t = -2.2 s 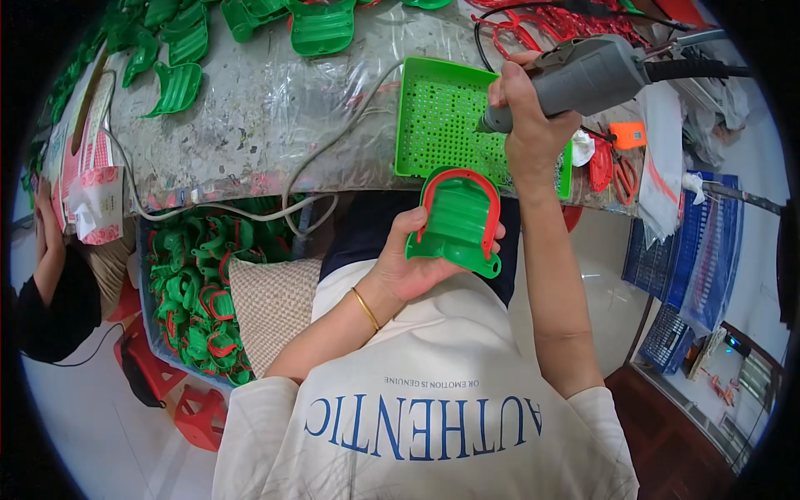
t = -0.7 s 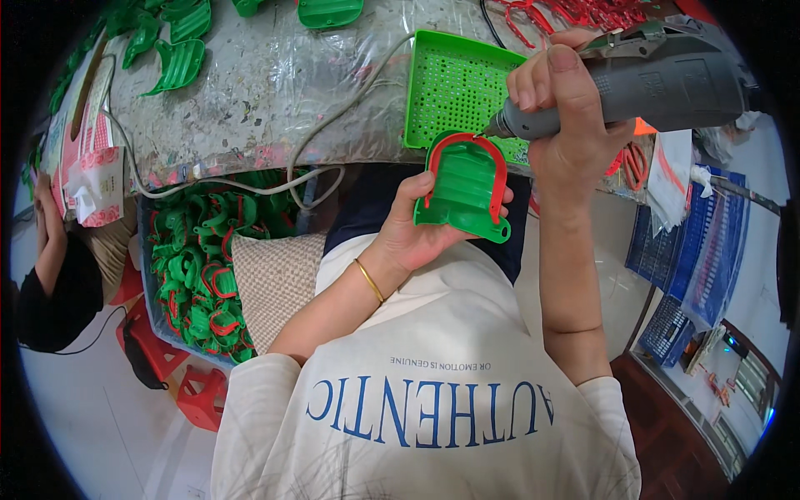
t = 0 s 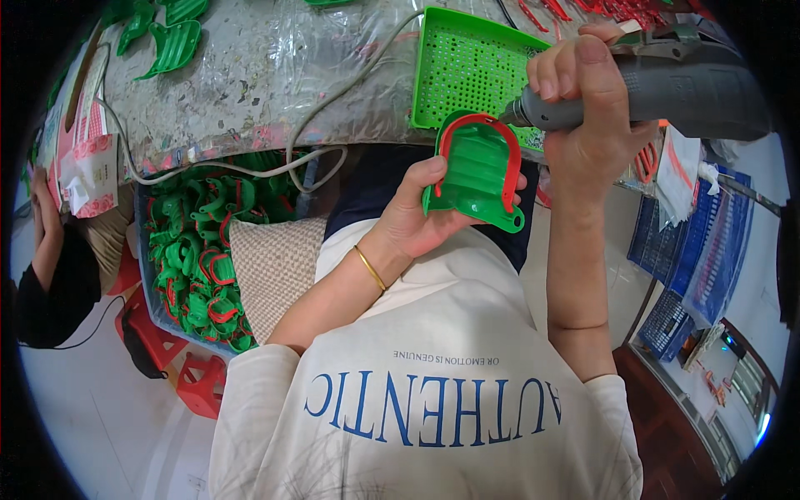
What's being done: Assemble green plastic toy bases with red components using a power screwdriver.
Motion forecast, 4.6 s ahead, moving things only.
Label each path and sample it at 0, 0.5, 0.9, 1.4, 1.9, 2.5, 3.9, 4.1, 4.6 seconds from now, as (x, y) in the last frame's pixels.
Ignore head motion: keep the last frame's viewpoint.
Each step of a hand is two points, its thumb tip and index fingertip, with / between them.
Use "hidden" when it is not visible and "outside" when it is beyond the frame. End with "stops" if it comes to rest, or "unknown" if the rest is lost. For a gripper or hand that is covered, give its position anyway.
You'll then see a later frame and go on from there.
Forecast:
gray power screwdriver: (650, 92) (667, 89) (654, 86) (655, 82) (614, 90) (604, 91) (613, 149) (640, 142) (611, 105)
green toy base with red rim: (475, 171) (463, 167) (449, 141) (445, 185) (462, 196) (460, 193) (456, 196) (454, 194) (450, 188)
left hand: (439, 149)/(504, 149) (422, 144)/(495, 141) (400, 135)/(475, 103) (399, 171)/(476, 151) (429, 176)/(493, 172) (426, 172)/(486, 165) (423, 179)/(475, 150) (419, 178)/(479, 168) (418, 168)/(477, 169)
right hand: (588, 47)/(585, 27) (623, 45)/(614, 16) (593, 49)/(582, 21) (599, 42)/(592, 22) (545, 62)/(549, 50) (539, 66)/(542, 57) (552, 118)/(547, 93) (613, 114)/(598, 78) (552, 77)/(557, 63)

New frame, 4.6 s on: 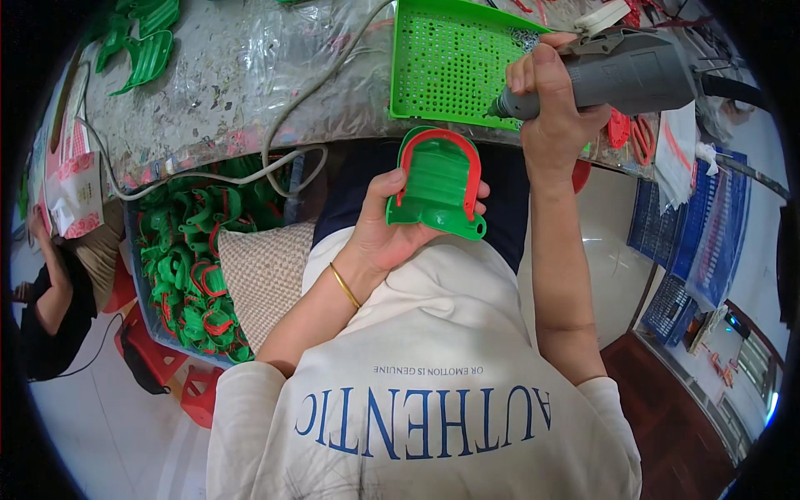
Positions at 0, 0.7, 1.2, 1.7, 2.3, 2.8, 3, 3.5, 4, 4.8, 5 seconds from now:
gray power screwdriver: (606, 79) (606, 81) (635, 143) (625, 153) (634, 183) (625, 80) (606, 78) (609, 82) (614, 105) (589, 114) (587, 132)
right hand: (540, 52)/(543, 37) (537, 55)/(542, 43) (592, 123)/(582, 80) (557, 155)/(549, 116) (549, 188)/(559, 147) (560, 55)/(564, 38) (540, 54)/(546, 43) (549, 56)/(553, 48) (529, 96)/(515, 53) (461, 120)/(461, 98) (461, 132)/(468, 133)

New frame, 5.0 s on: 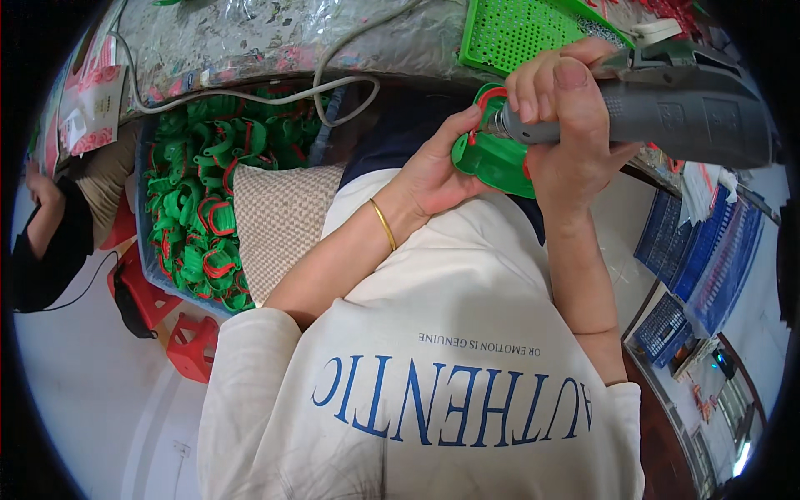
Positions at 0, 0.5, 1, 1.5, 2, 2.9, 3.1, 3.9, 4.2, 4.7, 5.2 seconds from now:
gray power screwdriver: (644, 115) (672, 105) (712, 63) hidden hidden hidden hidden hidden hidden hidden hidden
green toy base with red rim: (495, 146) (489, 141) (206, 177) hidden hidden hidden hidden hidden hidden hidden hidden
green plastic toy base: outside outside outside outside outside (534, 103) (542, 95) (531, 61) (556, 73) (548, 58) (545, 47)
red U-shaped teeth piece: hidden hidden hidden hidden hidden hidden hidden (629, 42) (567, 49) (552, 43) (567, 49)
left hand: (473, 101)/(513, 107) (475, 105)/(509, 93) (179, 186)/(199, 165) (183, 36)/(163, 31) (193, 0)/(187, 2) (498, 46)/(566, 85) (497, 34)/(569, 84) (482, 16)/(548, 49) (526, 31)/(558, 53) (513, 35)/(540, 41) (523, 40)/(532, 24)
right hand: (564, 66)/(566, 71) (651, 70)/(634, 39) unknown

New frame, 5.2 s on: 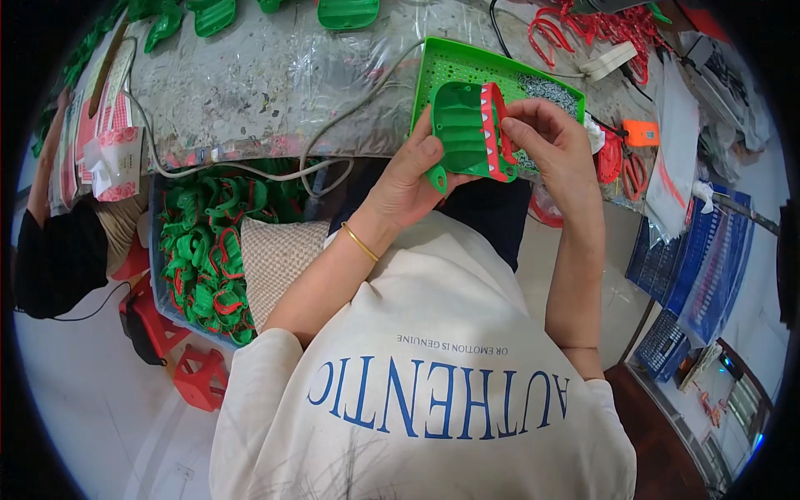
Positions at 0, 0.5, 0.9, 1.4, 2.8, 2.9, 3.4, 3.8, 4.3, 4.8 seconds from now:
gray power screwdriver: (612, 4) (612, 4) (612, 4) (612, 4) (676, 58) (683, 68) (606, 99) (580, 86) (577, 88) (606, 130)
green plastic toy base: (465, 131) (462, 140) (466, 145) (464, 144) (467, 201) (467, 203) (459, 205) (455, 203) stops
red U-shaped teeth piece: (495, 120) (489, 124) (477, 117) (479, 120) (476, 171) (476, 173) (466, 176) (462, 172) stops
left hand: (437, 138)/(463, 103) (449, 158)/(457, 96) (463, 166)/(455, 97) (461, 163)/(454, 97) (447, 185)/(491, 183) (446, 187)/(491, 186) (432, 187)/(484, 193) (427, 184)/(480, 189) (423, 180)/(480, 186) (423, 177)/(478, 182)
right hand: (505, 123)/(502, 114) (503, 128)/(503, 120) (498, 127)/(500, 121) (499, 128)/(501, 122) (659, 52)/outside (668, 77)/(617, 8) (543, 76)/(553, 63) (518, 71)/(528, 62) (516, 71)/(527, 61) (533, 102)/(539, 76)

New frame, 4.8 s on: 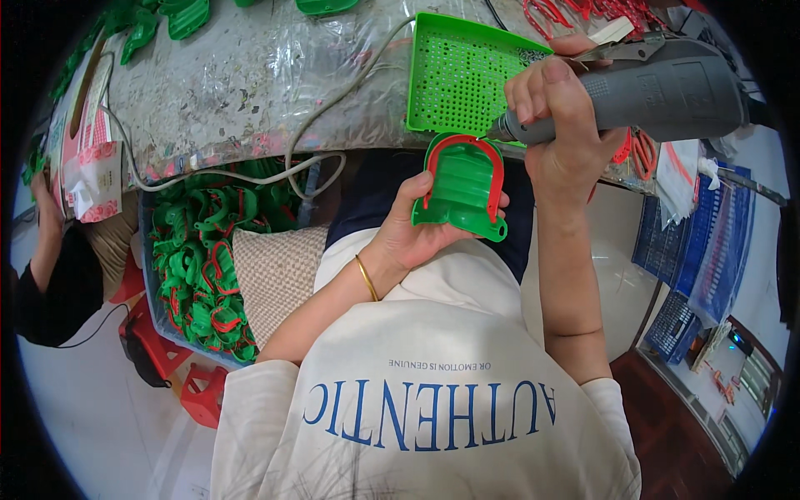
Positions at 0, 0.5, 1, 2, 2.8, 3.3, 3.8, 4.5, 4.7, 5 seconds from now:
gray power screwdriver: (631, 97) (625, 114) (658, 98) (581, 51) (596, 230) (537, 287) (649, 70) (578, 46) (603, 61) (520, 205)
left hand: (426, 164)/(487, 169) (432, 175)/(492, 172) (423, 166)/(486, 170) (416, 163)/(479, 169) (418, 163)/(475, 159) (406, 160)/(470, 156) (417, 166)/(476, 165) (408, 156)/(471, 159) stops
right hand: (554, 63)/(555, 37) (559, 84)/(560, 55) (601, 55)/(594, 27) (535, 35)/(541, 25) (575, 153)/(567, 109) (567, 191)/(571, 152) (580, 38)/(576, 21) (524, 24)/(535, 16) (565, 21)/(571, 11) (521, 101)/(517, 81)

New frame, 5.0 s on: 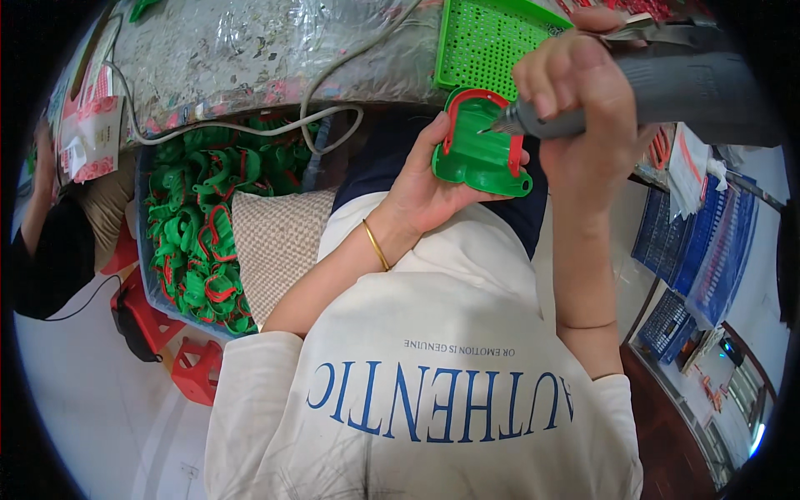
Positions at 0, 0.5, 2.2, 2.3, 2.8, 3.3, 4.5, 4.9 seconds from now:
gray power screwdriver: (650, 90) (620, 94) hidden (686, 16) hidden hidden hidden hidden
red U-shaped teeth piece: (482, 104) (465, 105) hidden hidden hidden hidden hidden hidden
green plastic toy base: outside outside outside outside outside (348, 5) (300, 40) (332, 17)
left hand: (440, 106)/(500, 116) (445, 109)/(496, 113) (154, 201)/(141, 202) (138, 169)/(121, 163) outside (305, 7)/outside (248, 45)/(310, 15) (274, 28)/(331, 3)
right hand: (580, 48)/(571, 34) (521, 53)/(529, 32) unknown

